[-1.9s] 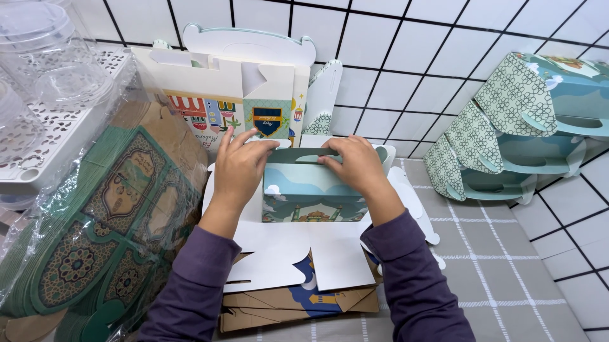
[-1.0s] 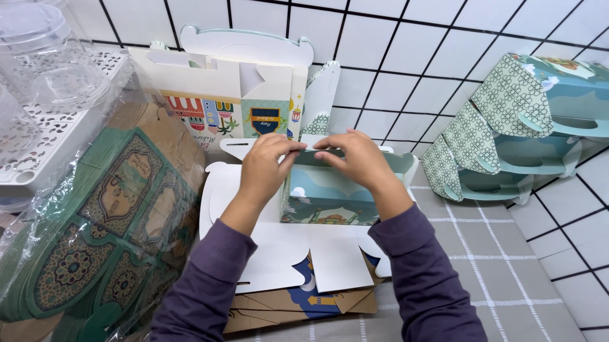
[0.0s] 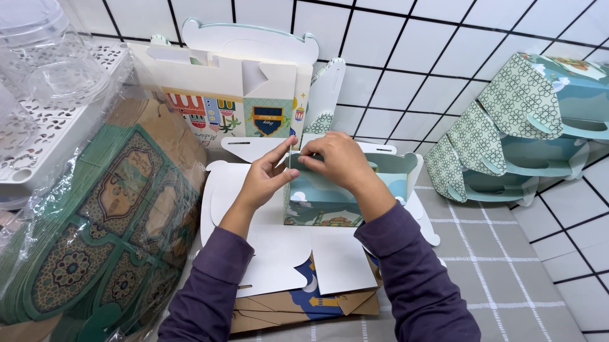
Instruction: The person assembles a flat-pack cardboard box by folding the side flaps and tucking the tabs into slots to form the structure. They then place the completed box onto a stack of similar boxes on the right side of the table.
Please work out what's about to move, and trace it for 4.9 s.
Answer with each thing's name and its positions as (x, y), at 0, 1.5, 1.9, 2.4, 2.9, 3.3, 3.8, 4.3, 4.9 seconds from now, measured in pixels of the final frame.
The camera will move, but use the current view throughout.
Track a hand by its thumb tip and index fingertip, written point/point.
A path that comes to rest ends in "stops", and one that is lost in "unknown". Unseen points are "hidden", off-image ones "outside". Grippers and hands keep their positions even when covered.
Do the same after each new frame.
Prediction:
teal patterned cardboard gable box: (344, 188) (340, 178) (347, 177) (377, 178) (384, 175) (385, 173) (387, 171) (388, 173) (388, 179)
left hand: (301, 173)/(293, 138) (305, 174)/(302, 170) (321, 183)/(317, 159) (375, 156)/(384, 148) (393, 156)/(395, 150) (394, 159)/(400, 153) (395, 163)/(409, 149) (394, 165)/(404, 153) (404, 170)/(413, 158)
right hand: (302, 159)/(302, 159) (314, 167)/(315, 156) (331, 184)/(336, 184) (403, 167)/(406, 164) (414, 167)/(411, 162) (407, 168)/(402, 170) (409, 170)/(408, 173) (411, 171)/(408, 174) (402, 188)/(401, 191)

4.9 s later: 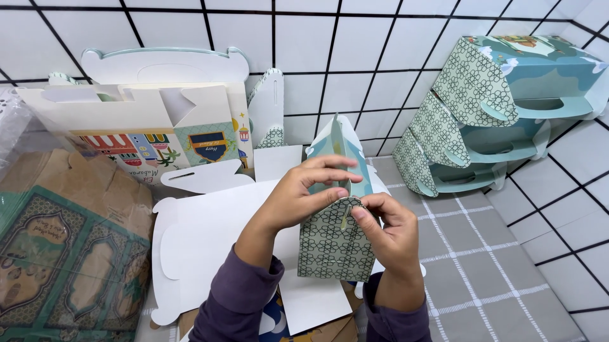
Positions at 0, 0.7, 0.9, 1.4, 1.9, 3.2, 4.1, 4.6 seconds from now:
left hand: (350, 192)/(359, 176) (346, 199)/(348, 192) (343, 199)/(346, 193) (341, 192)/(344, 201) (351, 202)/(354, 190) (351, 217)/(342, 220) (329, 206)/(329, 200) (324, 199)/(329, 195)
right hand: (355, 209)/(355, 211) (357, 211)/(356, 212) (357, 207)/(356, 209) (359, 211)/(360, 202) (360, 206)/(363, 192) (364, 205)/(371, 191) (343, 204)/(352, 196) (336, 202)/(345, 192)

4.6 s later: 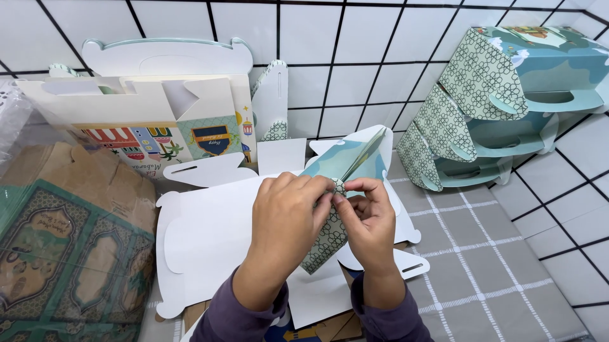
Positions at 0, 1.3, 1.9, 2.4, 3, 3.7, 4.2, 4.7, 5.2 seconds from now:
teal patterned cardboard gable box: (341, 192) (294, 194) (262, 198) (257, 196) (256, 197) (268, 199) (274, 201) stops
left hand: (327, 195)/(332, 191) (237, 164)/(248, 157) (196, 149)/(197, 124) (298, 165)/(301, 163) (295, 173)/(300, 166) (311, 175)/(329, 167) (319, 183)/(336, 171) (311, 181)/(324, 177) (313, 183)/(324, 182)
right hand: (339, 198)/(348, 188) (400, 176)/(407, 165) (320, 200)/(329, 161) (322, 192)/(334, 159) (318, 201)/(327, 160) (329, 199)/(341, 168) (347, 190)/(350, 187) (347, 196)/(351, 184) (336, 204)/(349, 172)

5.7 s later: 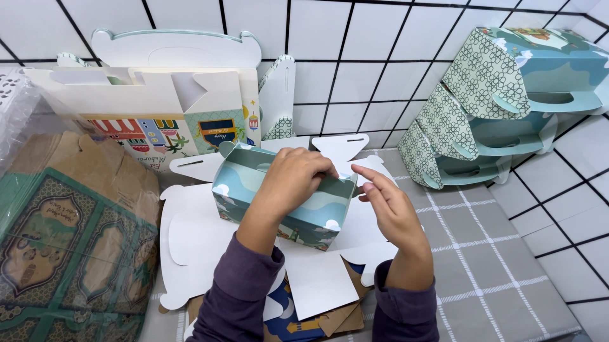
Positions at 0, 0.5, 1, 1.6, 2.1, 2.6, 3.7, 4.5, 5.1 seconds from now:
teal patterned cardboard gable box: (284, 197) (303, 201) (312, 198) (322, 197) (321, 198) (322, 197) (327, 197) stops
left hand: (321, 177)/(333, 177) (332, 188)/(338, 189) (362, 204)/(355, 202) (361, 179)/(357, 185) (361, 186)/(354, 190) (358, 186)/(357, 169) (358, 179)/(365, 180) (362, 189)/(355, 193) (363, 190)/(357, 181)
right hand: (367, 182)/(353, 166) (369, 201)/(370, 196) (369, 194)/(370, 185) (376, 179)/(374, 173) (374, 179)/(373, 173) (372, 179)/(372, 170) (372, 187)/(372, 189) (371, 186)/(370, 191) (374, 187)/(365, 197)

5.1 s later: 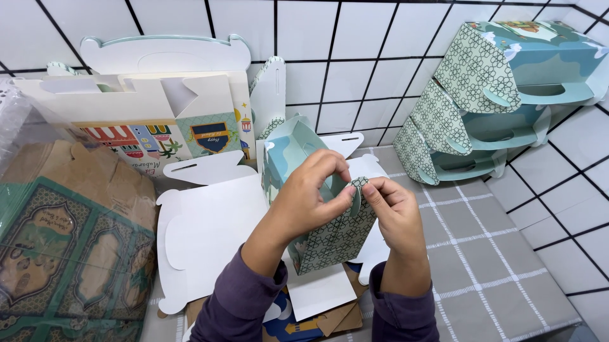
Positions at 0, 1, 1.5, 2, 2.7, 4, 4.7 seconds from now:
teal patterned cardboard gable box: (320, 198) (334, 199) (334, 199) (334, 199) (329, 199) (323, 191) (317, 207)
left hand: (354, 188)/(348, 180) (356, 196)/(360, 182) (360, 198)/(366, 175) (358, 197)/(360, 170) (348, 177)/(361, 185) (348, 208)/(346, 215) (358, 214)/(353, 192)
right hand: (366, 185)/(358, 196) (376, 187)/(375, 184) (374, 187)/(374, 182) (374, 188)/(376, 184) (371, 184)/(368, 185) (363, 191)/(363, 194) (368, 194)/(364, 193)

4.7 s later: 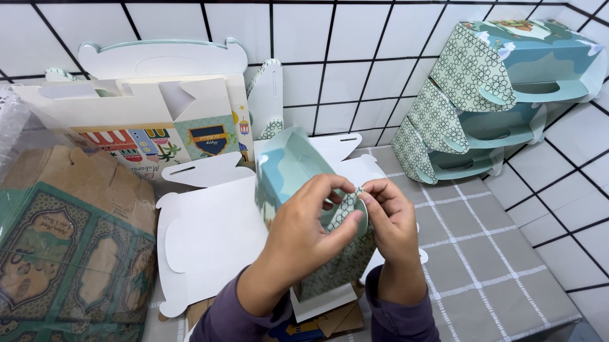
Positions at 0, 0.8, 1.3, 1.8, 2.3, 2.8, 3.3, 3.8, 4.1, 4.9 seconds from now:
teal patterned cardboard gable box: (314, 209) (302, 220) (307, 207) (307, 205) (310, 200) (308, 198) (308, 199) (317, 197) (319, 199) (345, 196)
left hand: (355, 215)/(350, 193) (331, 199)/(339, 196) (335, 197)/(345, 195) (297, 186)/(301, 183) (302, 178)/(305, 172) (292, 161)/(291, 144) (254, 149)/(260, 146) (259, 172)/(260, 159) (269, 191)/(269, 161) (325, 240)/(300, 135)
right hand: (365, 195)/(362, 194) (383, 199)/(371, 198) (374, 192)/(373, 192) (377, 168)/(369, 173) (394, 164)/(379, 152) (368, 166)/(372, 161) (365, 169)/(369, 161) (377, 165)/(379, 156) (379, 165)/(379, 154) (366, 177)/(363, 176)

